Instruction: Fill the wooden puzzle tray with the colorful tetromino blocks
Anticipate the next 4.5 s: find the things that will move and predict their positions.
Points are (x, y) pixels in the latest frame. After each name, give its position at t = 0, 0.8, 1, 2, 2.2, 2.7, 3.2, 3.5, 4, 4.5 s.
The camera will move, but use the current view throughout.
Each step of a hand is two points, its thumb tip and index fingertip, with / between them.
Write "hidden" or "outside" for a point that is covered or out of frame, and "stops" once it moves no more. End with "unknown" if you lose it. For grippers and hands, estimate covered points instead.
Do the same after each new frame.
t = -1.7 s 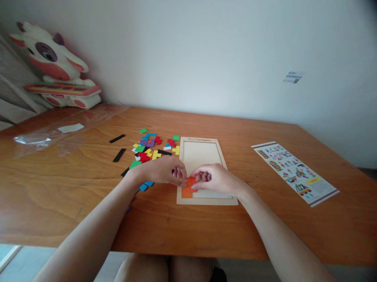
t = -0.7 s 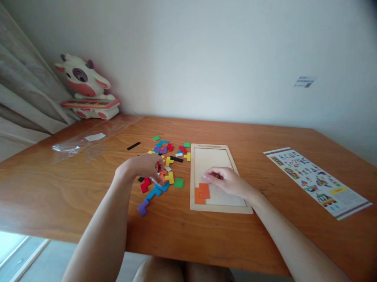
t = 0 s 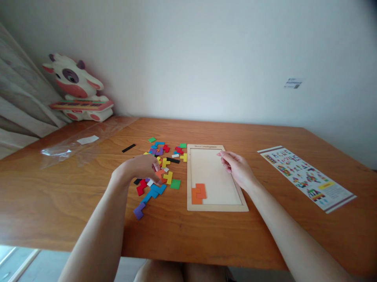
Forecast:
orange U-shaped block: (160, 175) (202, 165) (203, 168) (211, 160) (210, 162) (209, 161) (220, 157) (218, 160) (213, 171) (212, 175)
orange U-shaped block: hidden hidden hidden (157, 160) (158, 157) (158, 158) (173, 161) (184, 163) (205, 167) (203, 174)
left hand: (159, 183)/(156, 175) (204, 172)/(195, 162) (204, 174)/(198, 165) (162, 162)/(162, 159) (162, 159)/(162, 158) (163, 161)/(165, 155) (160, 152)/(161, 154) (168, 150)/(168, 151) (208, 165)/(205, 176) (209, 163)/(208, 173)
right hand: (221, 153)/(217, 157) (202, 172)/(200, 165) (202, 171)/(200, 169) (210, 163)/(209, 161) (210, 164)/(208, 163) (209, 164)/(208, 163) (219, 156)/(218, 152) (217, 157)/(217, 157) (212, 166)/(211, 167) (208, 168)/(208, 167)

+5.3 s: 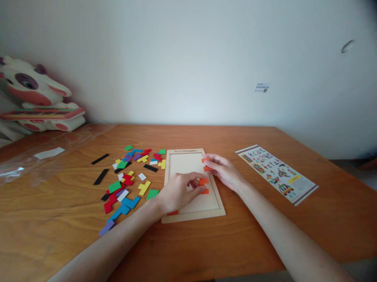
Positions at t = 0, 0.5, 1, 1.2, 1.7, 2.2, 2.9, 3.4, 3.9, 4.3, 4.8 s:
orange U-shaped block: (207, 165) (212, 187) (211, 196) (212, 197) (213, 199) (211, 195) (207, 192) (205, 192) (206, 193) (206, 191) (204, 190)
orange U-shaped block: (203, 185) (205, 202) (204, 204) (204, 204) (204, 203) (204, 203) (199, 197) (198, 193) (199, 193) (199, 189) (196, 187)
left hand: (204, 189)/(206, 182) (209, 209)/(205, 198) (208, 213)/(202, 199) (209, 212)/(204, 199) (187, 183)/(195, 177) (191, 191)/(195, 190) (199, 206)/(200, 194) (197, 200)/(202, 189) (199, 201)/(200, 193) (196, 195)/(201, 191) (191, 177)/(196, 176)
right hand: (205, 162)/(204, 157) (208, 182)/(209, 180) (207, 194)/(209, 189) (206, 195)/(211, 190) (208, 192)/(208, 185) (213, 203)/(205, 188) (204, 201)/(206, 188) (207, 200)/(206, 188) (209, 198)/(205, 187) (207, 197)/(207, 186) (204, 197)/(197, 180)

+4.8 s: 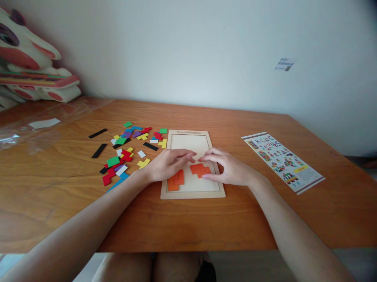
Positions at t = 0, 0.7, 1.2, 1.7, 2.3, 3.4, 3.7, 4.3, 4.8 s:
orange U-shaped block: (204, 172) (205, 173) (208, 171) (209, 176) (210, 177) (205, 181) (207, 179) (206, 175) (207, 176)
orange U-shaped block: (196, 168) (199, 167) (205, 167) (206, 169) (206, 171) (197, 177) (198, 180) (198, 180) (196, 170)
left hand: (192, 158)/(197, 157) (191, 157)/(188, 174) (192, 159)/(188, 176) (192, 161)/(187, 176) (193, 161)/(187, 176) (193, 162)/(187, 177) (194, 173)/(194, 174) (195, 185)/(202, 178) (195, 177)/(194, 172)
right hand: (204, 178)/(198, 162) (200, 177)/(196, 164) (200, 176)/(203, 167) (200, 176)/(206, 166) (206, 183)/(205, 167) (209, 185)/(198, 168) (214, 180)/(199, 173) (205, 186)/(201, 166) (209, 185)/(203, 167)

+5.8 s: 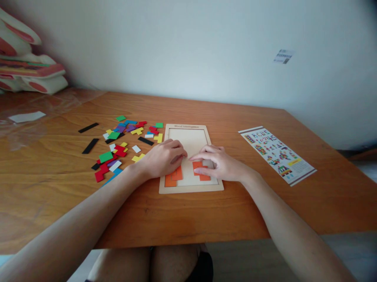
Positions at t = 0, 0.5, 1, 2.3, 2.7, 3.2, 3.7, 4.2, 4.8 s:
orange U-shaped block: (204, 176) (212, 181) stops
orange U-shaped block: (197, 166) (205, 171) stops
black bar block: (146, 141) (146, 141) (146, 141) (146, 141) (149, 146) (178, 155) (192, 184) (188, 184) (188, 185)
left hand: (182, 156)/(187, 158) (184, 158)/(188, 156) (183, 158)/(190, 156) (138, 147)/(146, 144) (141, 152)/(145, 148) (172, 158)/(171, 158) (188, 182)/(186, 183) (180, 169)/(184, 169) (181, 169)/(179, 169)
right hand: (196, 173)/(193, 167) (200, 180)/(202, 174) (198, 166)/(200, 167) (212, 124)/(210, 133) (213, 123)/(210, 132) (199, 138)/(199, 142) (198, 139)/(199, 144) (193, 150)/(194, 152) (187, 186)/(189, 172)

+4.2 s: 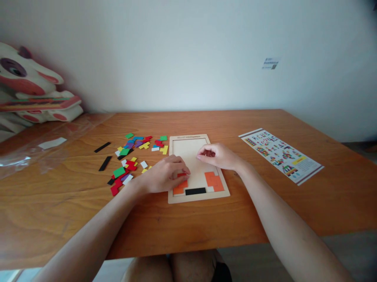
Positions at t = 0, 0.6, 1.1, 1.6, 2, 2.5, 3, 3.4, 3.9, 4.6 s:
black bar block: (196, 191) (195, 192) (194, 193) (199, 192) (199, 192) (196, 193) (194, 193) (192, 194) (194, 175) (200, 146)
left hand: (186, 177)/(190, 177) (187, 177)/(186, 177) (189, 178)/(186, 177) (189, 178)/(186, 177) (189, 178)/(185, 177) (188, 178)/(185, 177) (187, 178)/(186, 177) (187, 179)/(185, 178) (180, 162)/(179, 163) (161, 152)/(165, 145)
right hand: (196, 158)/(198, 160) (194, 193)/(195, 179) (191, 194)/(195, 179) (195, 191)/(196, 177) (196, 191)/(197, 177) (193, 192)/(196, 176) (191, 192)/(194, 177) (199, 202)/(199, 193) (197, 179)/(198, 175) (203, 149)/(203, 148)

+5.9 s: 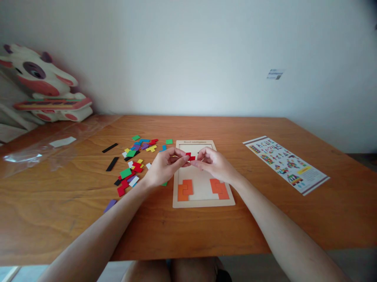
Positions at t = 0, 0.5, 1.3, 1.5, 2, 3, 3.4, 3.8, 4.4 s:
red zigzag block: (190, 157) (197, 173) (195, 195) stops
left hand: (190, 159)/(186, 159) (190, 163)/(187, 166) (193, 183)/(190, 182) (192, 183)/(189, 182) (176, 163)/(175, 162) (146, 149)/(144, 141) (155, 151)/(154, 147) (152, 153)/(156, 152) unknown
right hand: (193, 164)/(197, 162) (198, 172)/(199, 171) (198, 196)/(200, 192) (194, 194)/(199, 190) (200, 154)/(202, 156) (204, 151)/(204, 152) stops

